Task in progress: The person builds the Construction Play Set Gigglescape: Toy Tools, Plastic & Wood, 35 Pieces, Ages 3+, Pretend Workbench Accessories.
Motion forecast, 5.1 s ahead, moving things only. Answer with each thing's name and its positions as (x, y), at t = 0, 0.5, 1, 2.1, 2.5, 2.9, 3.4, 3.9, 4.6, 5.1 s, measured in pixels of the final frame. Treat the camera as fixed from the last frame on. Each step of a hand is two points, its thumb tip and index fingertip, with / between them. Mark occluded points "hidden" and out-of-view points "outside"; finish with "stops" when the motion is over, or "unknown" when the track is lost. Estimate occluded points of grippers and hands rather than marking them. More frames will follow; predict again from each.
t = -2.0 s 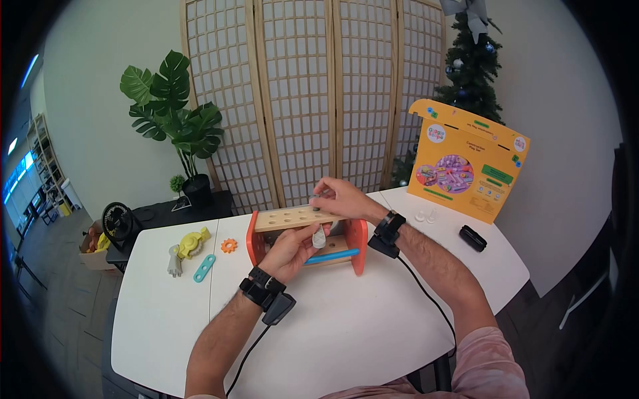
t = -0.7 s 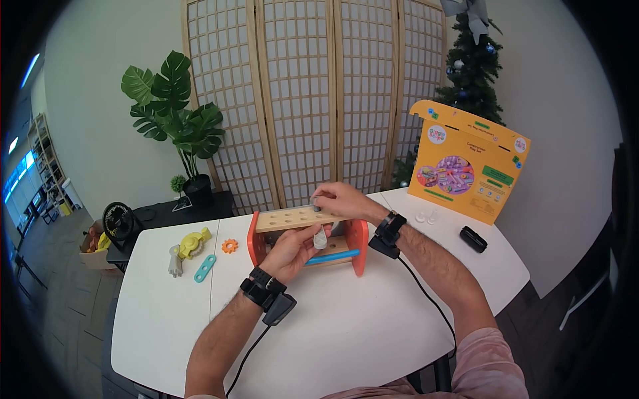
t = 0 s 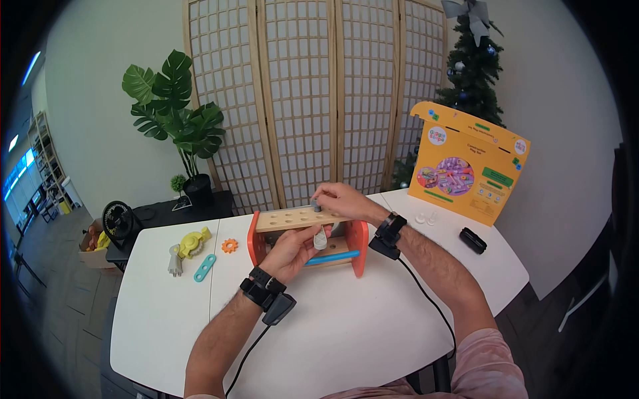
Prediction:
right hand: (314, 196)/(320, 202) (313, 204)/(322, 201) (316, 197)/(318, 198) (313, 205)/(318, 196) (315, 210)/(321, 202) (317, 210)/(327, 203) (313, 198)/(319, 201) (316, 188)/(324, 201) (313, 192)/(326, 206) (315, 203)/(318, 205)

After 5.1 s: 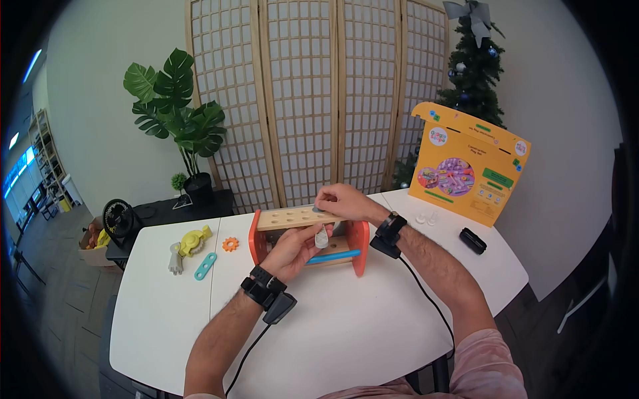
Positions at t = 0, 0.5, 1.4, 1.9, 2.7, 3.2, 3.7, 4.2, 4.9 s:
gray toy bolt: (318, 208) (317, 209) (320, 208) (320, 208) (320, 208) (320, 208) (324, 212) (335, 232) (338, 253)
gray toy wrench: (321, 237) (321, 238) (342, 269) (339, 285) (428, 238) (430, 244) (432, 249) stops
left hand: (317, 221)/(326, 218) (317, 221)/(325, 217) (341, 262)/(349, 261) (333, 298)/(338, 281) (270, 227)/(257, 201) (258, 221)/(266, 230) (255, 243)/(259, 231) (275, 277)/(264, 250) (277, 287)/(265, 261)
right hand: (317, 202)/(320, 204) (314, 208)/(323, 206) (312, 195)/(320, 199) (349, 285)/(336, 268) (432, 247)/(435, 241) (405, 241)/(411, 243) (364, 228)/(356, 230) (370, 255)/(360, 230) (365, 265)/(358, 233)

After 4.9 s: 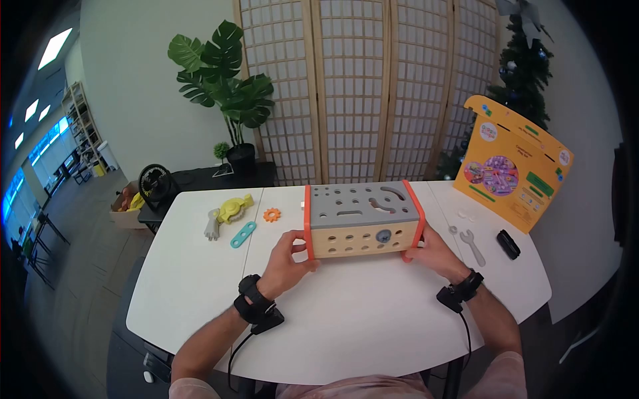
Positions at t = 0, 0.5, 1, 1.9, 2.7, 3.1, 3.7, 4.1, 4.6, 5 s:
orange toy gear: (272, 214) (272, 214) (272, 214) (272, 214) (272, 214) (272, 214) (275, 215) (263, 205) (321, 233) (348, 244)
white toy bolt: (470, 217) (470, 217) (470, 217) (470, 217) (473, 220) (474, 220) (459, 215) (453, 227) (425, 251) (380, 271)
left hand: (316, 262)/(308, 235) (315, 264)/(307, 237) (249, 236)/(237, 214) (222, 226)/(207, 215) (244, 231)/(236, 223) (255, 226)/(248, 220) (274, 216)/(270, 209) (265, 199)/(262, 191) (316, 237)/(321, 225) (339, 248)/(342, 238)
right hand: (407, 251)/(404, 217) (407, 254)/(405, 219) (407, 256)/(405, 220) (406, 255)/(404, 222) (474, 211)/(485, 200) (472, 215)/(475, 213) (460, 213)/(456, 213) (449, 235)/(448, 229) (425, 262)/(424, 250) (389, 284)/(380, 269)

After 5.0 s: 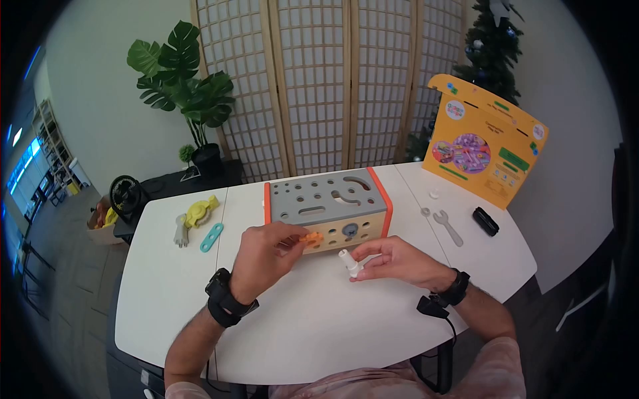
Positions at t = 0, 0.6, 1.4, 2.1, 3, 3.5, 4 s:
white toy bolt: (350, 262) (318, 251) (319, 247) (317, 243) stops
yellow and gray toy saw: (195, 215) (195, 215) (195, 215) (195, 215) (195, 215) (195, 215) (197, 200)
left hand: (303, 243)/(305, 232) (306, 240)/(308, 227) (321, 256)/(309, 212) (319, 248)/(308, 211) (212, 204)/(201, 181) (188, 230)/(169, 219) (194, 223)/(189, 232)
right hand: (359, 276)/(349, 261) (326, 252)/(316, 253) (326, 239)/(316, 246) (339, 239)/(333, 240) (379, 275)/(377, 273) (384, 293)/(386, 280) (384, 305)/(378, 282)

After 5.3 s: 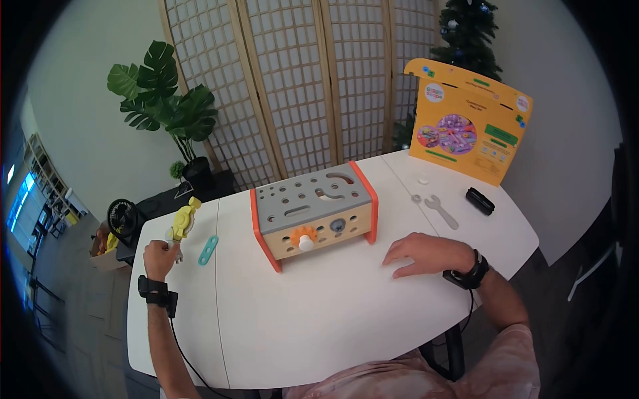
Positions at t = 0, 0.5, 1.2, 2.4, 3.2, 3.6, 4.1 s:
white toy bolt: (423, 180) (423, 180) hidden (350, 187) stops
yellow and gray toy saw: (182, 224) (183, 216) (185, 226) (179, 241) stops
left hand: (177, 243)/(169, 250) (179, 239)/(176, 245) (177, 245)/(169, 250) (238, 201)/(236, 189) (279, 208)/(282, 189) stops
right hand: (396, 275)/(388, 262) (391, 228)/(392, 218) (425, 182)/(415, 173) (352, 186)/(350, 181) (351, 189)/(357, 183) (352, 200)/(363, 182) (358, 202)/(357, 175)

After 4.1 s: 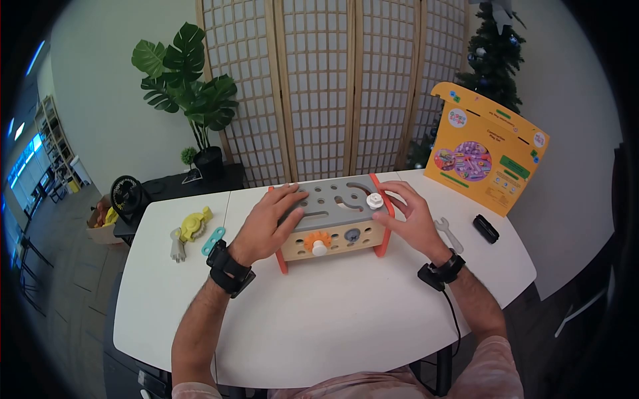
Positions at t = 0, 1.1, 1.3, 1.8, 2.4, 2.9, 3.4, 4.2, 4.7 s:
yellow and gray toy saw: (190, 228) (190, 228) (190, 228) (190, 228) (190, 228) (188, 225) (182, 231) (284, 166) (280, 178)
right hand: (376, 215)/(379, 188) (376, 209)/(382, 200) (376, 209)/(382, 200) (376, 209)/(380, 194) (368, 226)/(379, 177) (370, 232)/(378, 177) stops

